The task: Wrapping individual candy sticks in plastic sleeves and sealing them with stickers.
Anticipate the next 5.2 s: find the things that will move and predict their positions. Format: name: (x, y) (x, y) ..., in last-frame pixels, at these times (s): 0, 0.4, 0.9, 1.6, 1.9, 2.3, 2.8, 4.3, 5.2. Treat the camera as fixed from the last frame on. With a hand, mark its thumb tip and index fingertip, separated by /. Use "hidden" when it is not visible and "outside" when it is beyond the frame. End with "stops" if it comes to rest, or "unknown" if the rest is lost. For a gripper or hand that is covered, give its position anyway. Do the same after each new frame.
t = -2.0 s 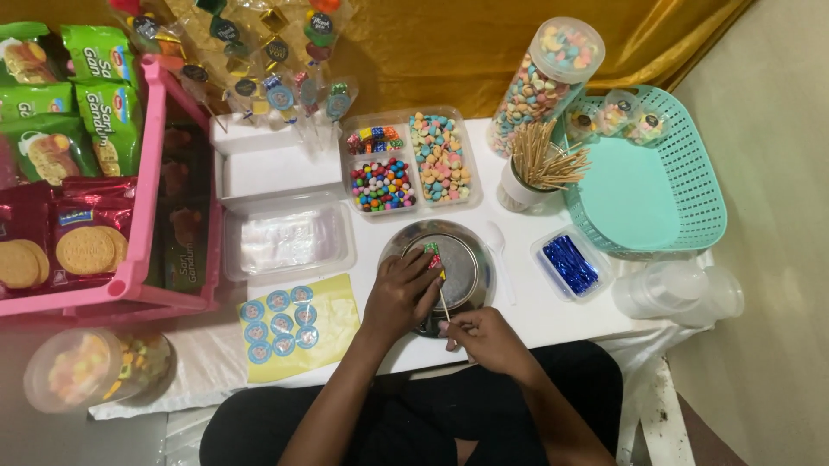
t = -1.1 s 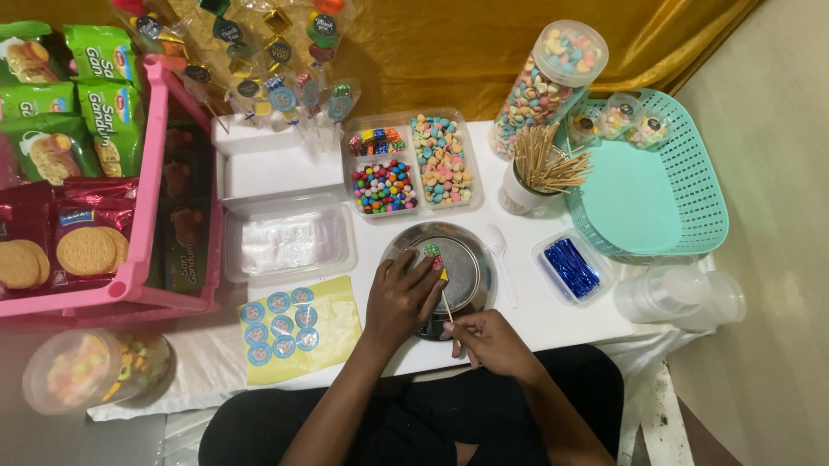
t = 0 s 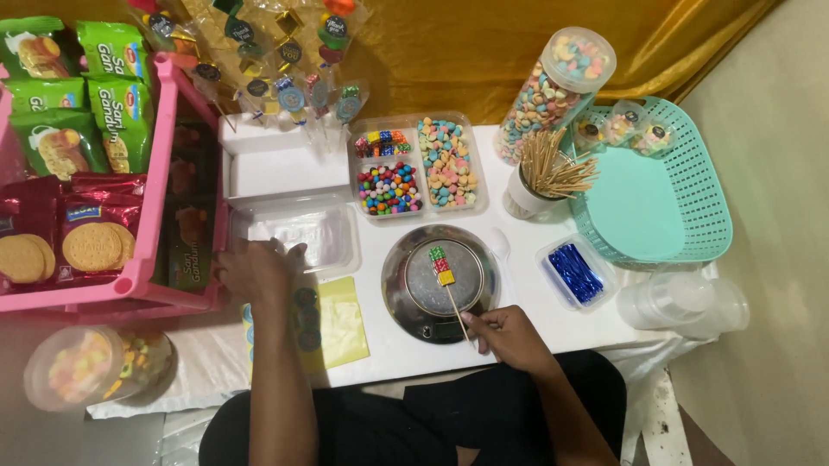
clear plastic sleeve: hidden (272, 243) (438, 290) (418, 296) (425, 273) (405, 282) (430, 279) (416, 286) (403, 275)
left hand: (290, 245)/(274, 250) (286, 239)/(277, 232) (430, 292)/(445, 295) (426, 280)/(412, 283) (410, 264)/(424, 265) (361, 252)/(372, 257) (400, 265)/(397, 270) (416, 258)/(418, 268) (373, 249)/(384, 235)
right hand: (466, 317)/(468, 337) (470, 313)/(477, 335) (460, 311)/(460, 272) (428, 302)/(424, 295) (439, 294)/(434, 304) (432, 308)/(436, 300) (461, 284)/(475, 286) (429, 297)/(426, 297) (461, 316)/(484, 308)

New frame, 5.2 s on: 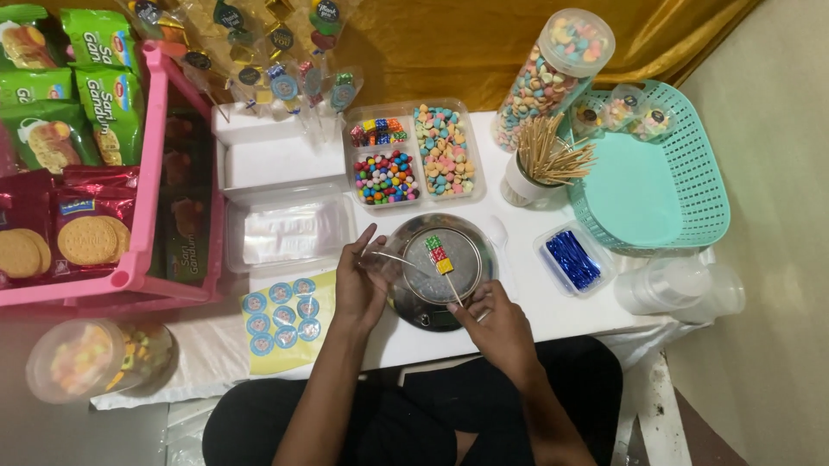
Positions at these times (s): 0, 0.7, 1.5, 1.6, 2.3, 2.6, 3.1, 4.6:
candy stick with green, red and yellow cubes: (443, 264) (448, 269) (453, 269) (453, 268) (449, 271) (448, 276) (451, 290) (455, 272)
clear plastic sleeve: (395, 265) (395, 257) (393, 257) (392, 259) (399, 256) (398, 256) (396, 254) (446, 262)
left hand: (365, 241)/(376, 226) (373, 237)/(374, 223) (377, 241)/(377, 226) (369, 235)/(376, 226) (381, 233)/(374, 224) (367, 230)/(369, 226) (363, 229)/(358, 222) (462, 268)/(462, 280)
right hand: (453, 305)/(477, 298) (457, 298)/(472, 288) (464, 286)/(475, 281) (460, 283)/(472, 278) (457, 279)/(458, 267) (454, 284)/(455, 276) (460, 298)/(460, 290) (462, 289)/(477, 272)

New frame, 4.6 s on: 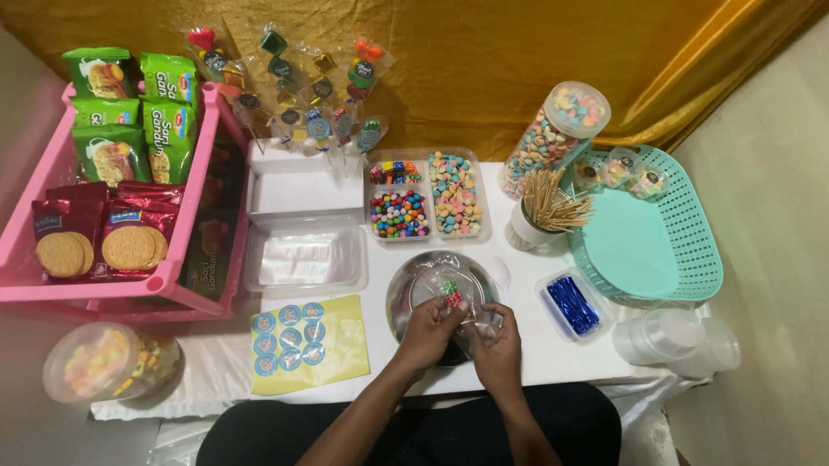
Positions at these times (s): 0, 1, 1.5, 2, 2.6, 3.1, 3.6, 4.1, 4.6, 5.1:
candy stick with green, red and yellow cubes: (460, 307) (461, 309) (461, 310) (466, 305) (458, 306) (457, 308) (442, 295) (444, 299) stops
left hand: (468, 303)/(466, 314) (457, 295)/(461, 307) (462, 301)/(462, 298) (466, 309)/(462, 304) (465, 308)/(459, 317) (466, 315)/(465, 310) (451, 300)/(447, 301) (454, 304)/(451, 305) (456, 303)/(447, 311) (456, 303)/(448, 315)
right hand: (465, 324)/(481, 309) (466, 321)/(464, 328) (465, 321)/(470, 336) (464, 320)/(474, 340) (461, 326)/(472, 338) (461, 326)/(459, 333) (459, 334)/(457, 343) (460, 324)/(462, 328) (443, 333)/(456, 307) (456, 326)/(459, 318)

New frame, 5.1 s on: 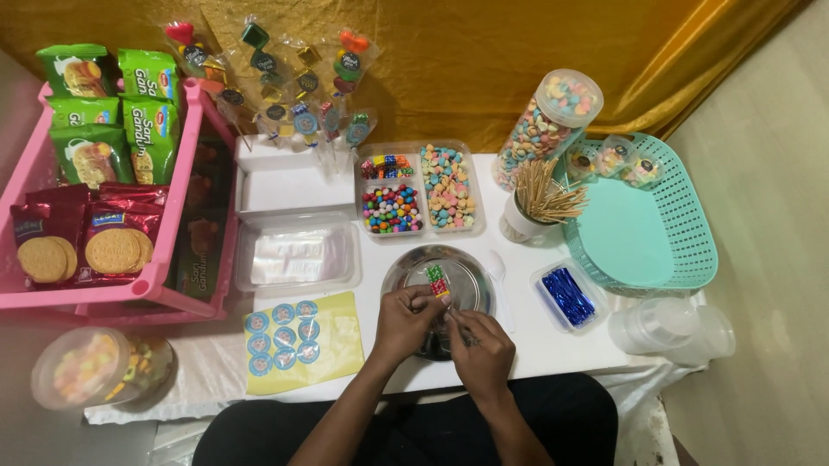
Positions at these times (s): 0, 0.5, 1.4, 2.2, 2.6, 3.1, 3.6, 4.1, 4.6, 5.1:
candy stick with green, red and yellow cubes: (443, 294) (457, 292) (452, 294) (463, 295) (453, 298) (434, 284) (437, 283) (435, 283) (447, 289) (452, 289)
clear plastic sleeve: (440, 290) (455, 287) (452, 290) (463, 290) (455, 293) (434, 281) (437, 281) (435, 280) (448, 285) (456, 284)
blue twist tie: hidden hidden hidden hidden hidden hidden hidden (580, 295) (444, 304) (438, 295)
left hand: (449, 297)/(441, 309) (455, 308)/(461, 297) (452, 309)/(461, 303) (465, 315)/(462, 302) (453, 314)/(453, 308) (432, 301)/(433, 298) (433, 299)/(434, 297) (433, 298)/(434, 295) (441, 305)/(442, 301) (443, 305)/(447, 300)
right hand: (450, 319)/(453, 312) (461, 313)/(465, 306) (454, 312)/(463, 300) (460, 311)/(461, 309) (463, 312)/(455, 307) (571, 296)/(571, 287) (564, 294)/(565, 291) (580, 292)/(578, 287) (447, 312)/(460, 273) (442, 300)/(459, 291)

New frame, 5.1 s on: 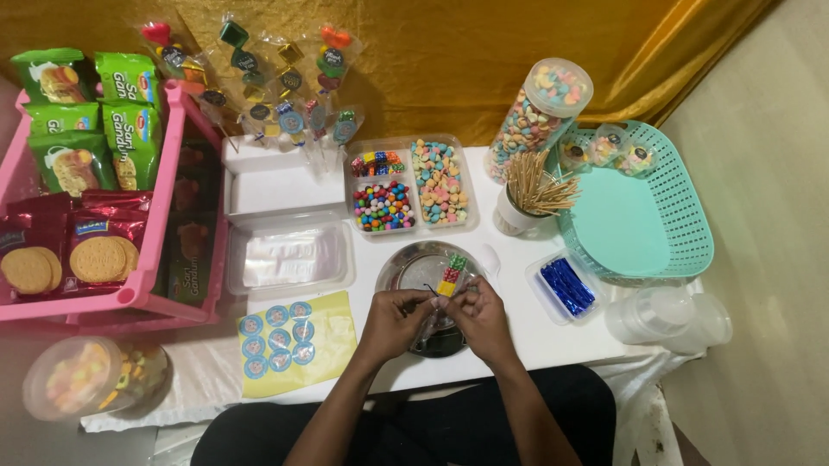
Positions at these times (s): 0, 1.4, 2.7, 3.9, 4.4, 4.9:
candy stick with green, red and yellow cubes: (447, 286) (444, 291) (444, 279) (426, 271) (436, 274) (432, 276)
clear plastic sleeve: (451, 281) (450, 284) (449, 275) (427, 264) (437, 267) (435, 270)
left hand: (437, 302)/(442, 297) (436, 301)/(441, 298) (419, 302)/(425, 306) (420, 284)/(425, 289) (426, 288)/(425, 280) (424, 287)/(430, 287)
right hand: (437, 297)/(454, 287) (452, 304)/(453, 303) (415, 299)/(425, 300) (437, 289)/(438, 286) stops

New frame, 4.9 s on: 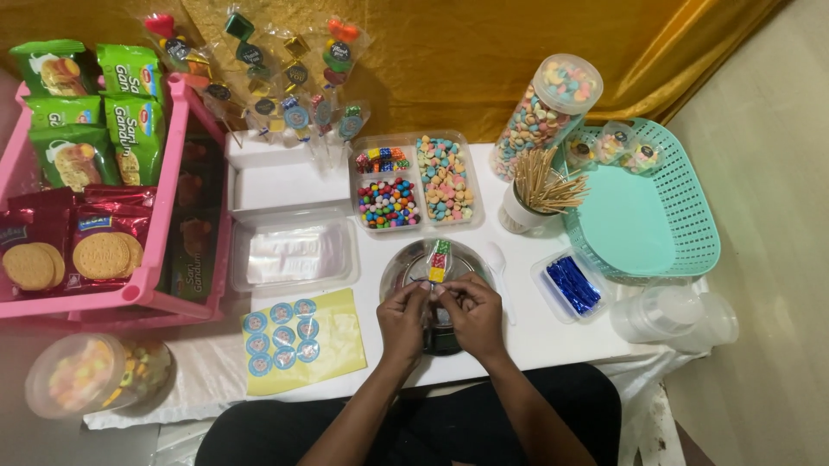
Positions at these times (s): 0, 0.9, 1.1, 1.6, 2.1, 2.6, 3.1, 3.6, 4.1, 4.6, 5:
candy stick with green, red and yellow cubes: (437, 273) (445, 276) (449, 276) (457, 285) (461, 291) (459, 284) (456, 282) (452, 281) stops
clear plastic sleeve: (439, 267) (446, 268) (451, 268) (462, 277) (466, 284) (463, 277) (460, 274) (455, 274) stops
blue twist tie: (433, 289) (438, 291) (444, 290) (449, 299) (453, 303) (451, 296) (448, 295) (446, 294) stops
left hand: (428, 284)/(434, 284) (435, 286)/(435, 293) (438, 286)/(441, 293) (443, 290)/(449, 294) (446, 296)/(451, 300) (446, 293)/(445, 284) stops
right hand: (437, 288)/(436, 283) (445, 289)/(442, 281) (447, 288)/(440, 281) (453, 297)/(436, 271) (453, 302)/(443, 274) (455, 293)/(449, 280) (452, 294)/(453, 286) stops

